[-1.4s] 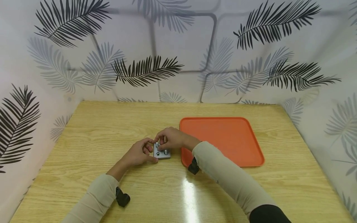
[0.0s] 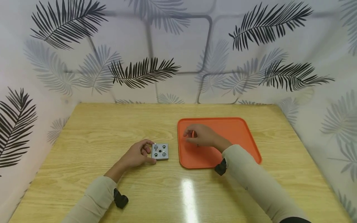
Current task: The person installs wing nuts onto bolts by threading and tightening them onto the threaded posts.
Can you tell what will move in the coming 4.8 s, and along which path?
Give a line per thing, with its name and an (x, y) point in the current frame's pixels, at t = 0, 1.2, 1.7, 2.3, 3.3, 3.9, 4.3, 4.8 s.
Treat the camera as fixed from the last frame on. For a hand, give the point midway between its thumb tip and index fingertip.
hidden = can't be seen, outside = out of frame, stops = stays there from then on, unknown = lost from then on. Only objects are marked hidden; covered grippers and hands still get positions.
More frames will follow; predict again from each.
right hand: (185, 136) (195, 144) (189, 143) (172, 147) (166, 149) stops

